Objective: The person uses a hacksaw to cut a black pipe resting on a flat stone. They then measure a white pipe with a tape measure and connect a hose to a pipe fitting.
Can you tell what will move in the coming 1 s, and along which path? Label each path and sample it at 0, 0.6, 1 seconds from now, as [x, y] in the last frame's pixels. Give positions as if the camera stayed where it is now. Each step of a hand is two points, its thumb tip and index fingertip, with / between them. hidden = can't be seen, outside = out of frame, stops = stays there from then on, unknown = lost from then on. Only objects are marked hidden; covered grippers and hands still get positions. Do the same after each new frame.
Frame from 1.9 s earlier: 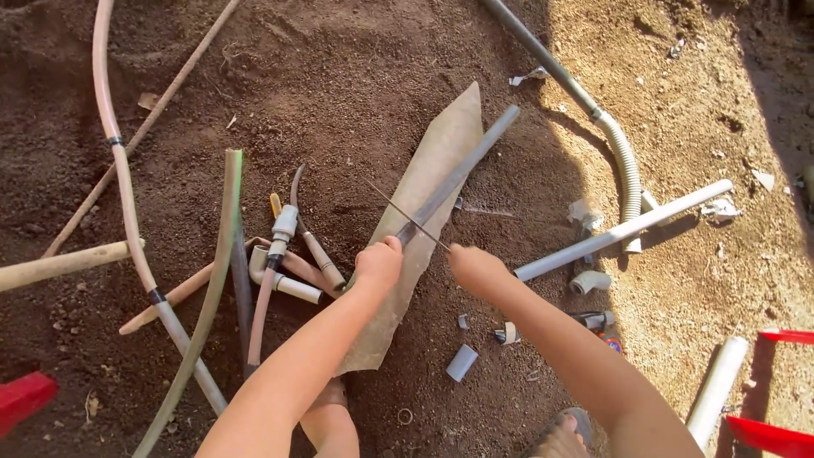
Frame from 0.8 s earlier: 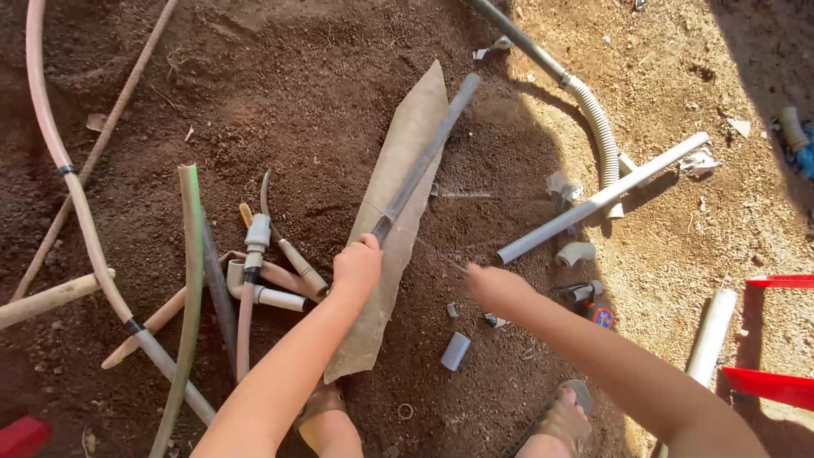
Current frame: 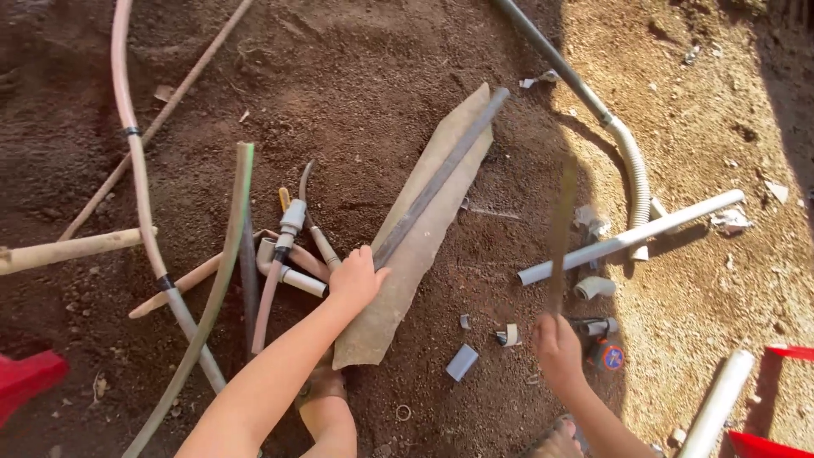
long dark gray pipe: [407, 223] [405, 229] [362, 192]
left hand: [387, 268]/[366, 259] [371, 270]/[364, 268] [341, 245]/[328, 238]
right hand: [543, 320]/[533, 325] [546, 329]/[537, 332] [566, 320]/[554, 325]

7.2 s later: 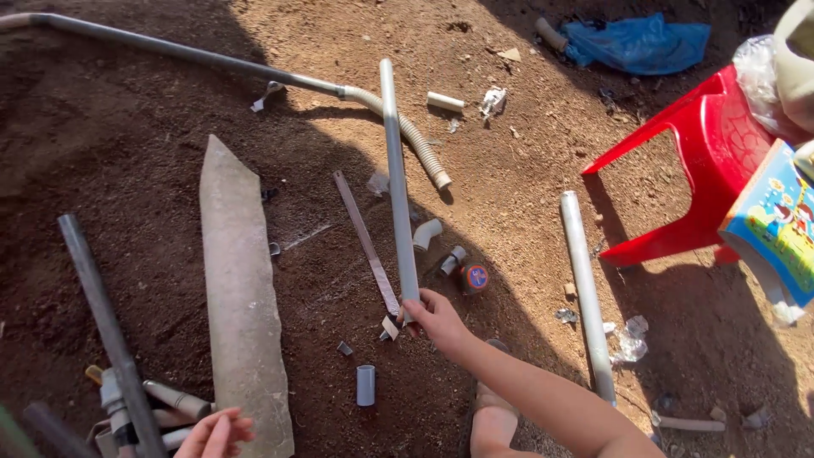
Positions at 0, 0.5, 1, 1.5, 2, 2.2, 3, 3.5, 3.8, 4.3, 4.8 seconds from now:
light gray-white PVC pipe: [398, 188] [231, 247] [279, 355] [175, 426] [221, 393] [247, 378] [283, 330] stops
orange tape measure: [474, 277] [474, 277] [474, 277] [474, 277] [473, 276] [473, 275] [385, 347] [368, 401] [359, 393] [354, 401] [356, 405]
left hand: [222, 420]/[236, 415] [126, 370]/[193, 340] [150, 390]/[175, 382] outside/[136, 448] [121, 443]/[167, 424] [156, 411]/[201, 397] [303, 392]/[312, 378] [363, 407]/[360, 407] [351, 394]/[351, 405] [363, 400]/[361, 412] [371, 406]/[363, 417]
right hand: [408, 304]/[403, 306] [392, 383]/[383, 351] [440, 325]/[431, 291] [486, 280]/[496, 252] [477, 306]/[459, 250] [490, 290]/[471, 257] [401, 356]/[391, 337] [382, 382]/[377, 388] [387, 414]/[367, 374] [393, 427]/[371, 393] [388, 424]/[369, 384]

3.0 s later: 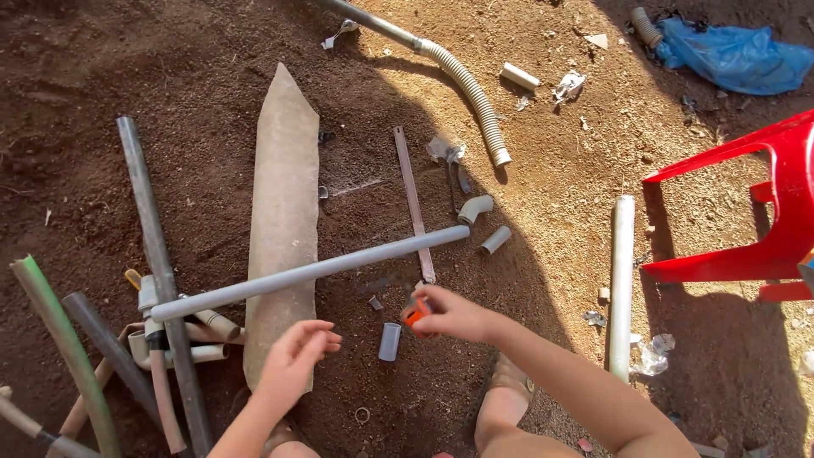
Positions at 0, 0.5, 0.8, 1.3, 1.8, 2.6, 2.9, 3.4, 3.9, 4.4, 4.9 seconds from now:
orange tape measure: [416, 313] [390, 360] [383, 350] [378, 357] [378, 361] [377, 360] [376, 362] [378, 358] [381, 341] [412, 302] [401, 297]
left hand: [320, 339]/[330, 328] [376, 366]/[371, 365] [366, 351]/[363, 361] [375, 359]/[370, 370] [381, 367]/[372, 375] [379, 367]/[368, 379] [378, 374]/[365, 385] [375, 375]/[362, 386] [368, 364]/[356, 382] [335, 364]/[326, 380] [285, 371]/[272, 392]
right hand: [420, 327]/[412, 307] [397, 346]/[389, 351] [398, 377]/[383, 336] [402, 390]/[385, 355] [395, 387]/[383, 346] [399, 380]/[390, 352] [400, 381]/[386, 356] [399, 377]/[389, 355] [403, 357]/[393, 327] [441, 316]/[433, 289] [444, 305]/[434, 278]

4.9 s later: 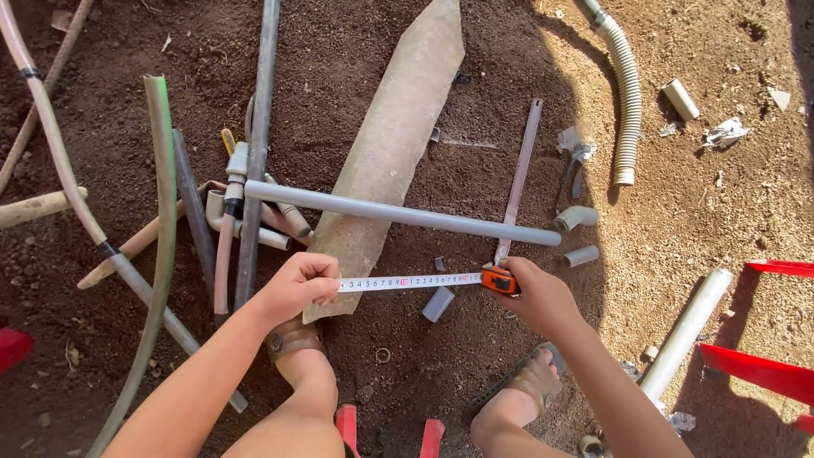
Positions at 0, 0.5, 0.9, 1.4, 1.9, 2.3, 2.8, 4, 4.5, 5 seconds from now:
light gray-white PVC pipe: [402, 214] [402, 214] [402, 214] [402, 214] [402, 214] [402, 214] [407, 205] [417, 201] stops
orange tape measure: [500, 280] [565, 271] [612, 267] [593, 256] [595, 253] [599, 250] [599, 248] [595, 230] [599, 222] [599, 220]
left hand: [340, 288]/[322, 301] [224, 258]/[208, 275] [201, 240]/[201, 247] [226, 222]/[228, 230] [238, 197]/[241, 195] [243, 191]/[242, 191] [251, 193]/[254, 194] [251, 195]/[258, 199] [255, 197]/[262, 198] [257, 195]/[266, 198]
right hand: [502, 296]/[504, 268] [559, 289]/[569, 266] [608, 279]/[624, 263] [592, 267]/[612, 249] [594, 264]/[613, 247] [597, 260]/[617, 245] [596, 259]/[617, 244] [586, 240]/[601, 227] [592, 235]/[609, 217] [594, 230]/[611, 216]

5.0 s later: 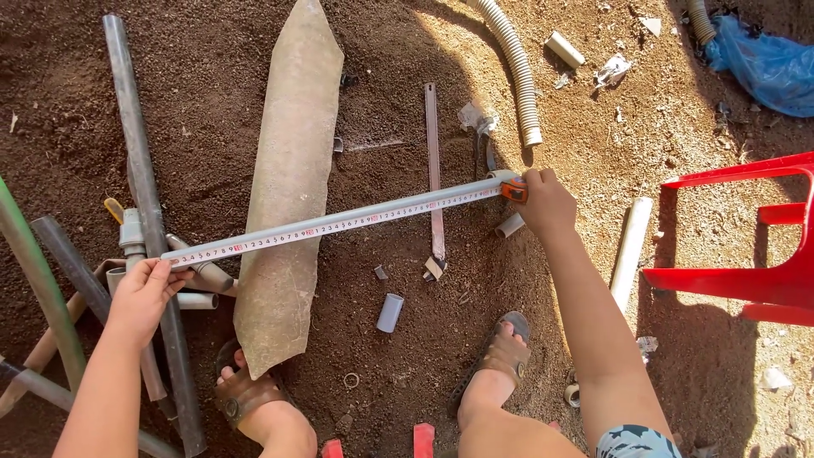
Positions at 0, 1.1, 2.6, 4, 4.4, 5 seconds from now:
light gray-white PVC pipe: [338, 216] [305, 227] [298, 231] stops
orange tape measure: [514, 191] [506, 203] [495, 204] [498, 199] [497, 200] [497, 205]
left hand: [163, 262]/[176, 263] [126, 265]/[137, 266] stops
right hand: [516, 199]/[527, 182] [506, 210]/[520, 198] [483, 226]/[490, 192] [486, 213]/[489, 196] stops

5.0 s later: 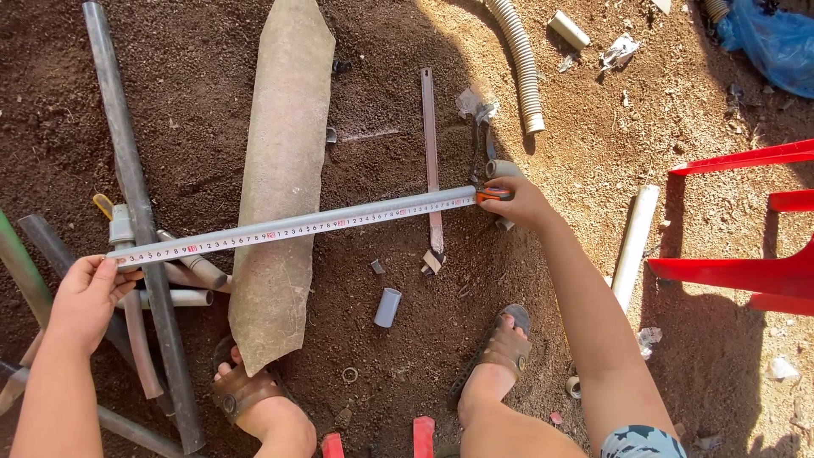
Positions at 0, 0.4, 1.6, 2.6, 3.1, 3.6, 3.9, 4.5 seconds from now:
light gray-white PVC pipe: [293, 223] [293, 221] [301, 220] [304, 224] [306, 222] [319, 214] [331, 219] [330, 222]
left hand: [108, 262]/[118, 259] [108, 263]/[119, 258] [111, 252]/[125, 262] [114, 249]/[124, 261] [114, 252]/[127, 262] [113, 249]/[123, 255] [129, 252]/[149, 258] [150, 248]/[167, 256]
right hand: [482, 208]/[487, 187] [484, 207]/[490, 183] [487, 192]/[492, 170] [486, 188]/[492, 179] [485, 187]/[495, 169] [473, 187]/[490, 170] [490, 196]/[500, 182] [475, 195]/[490, 180]

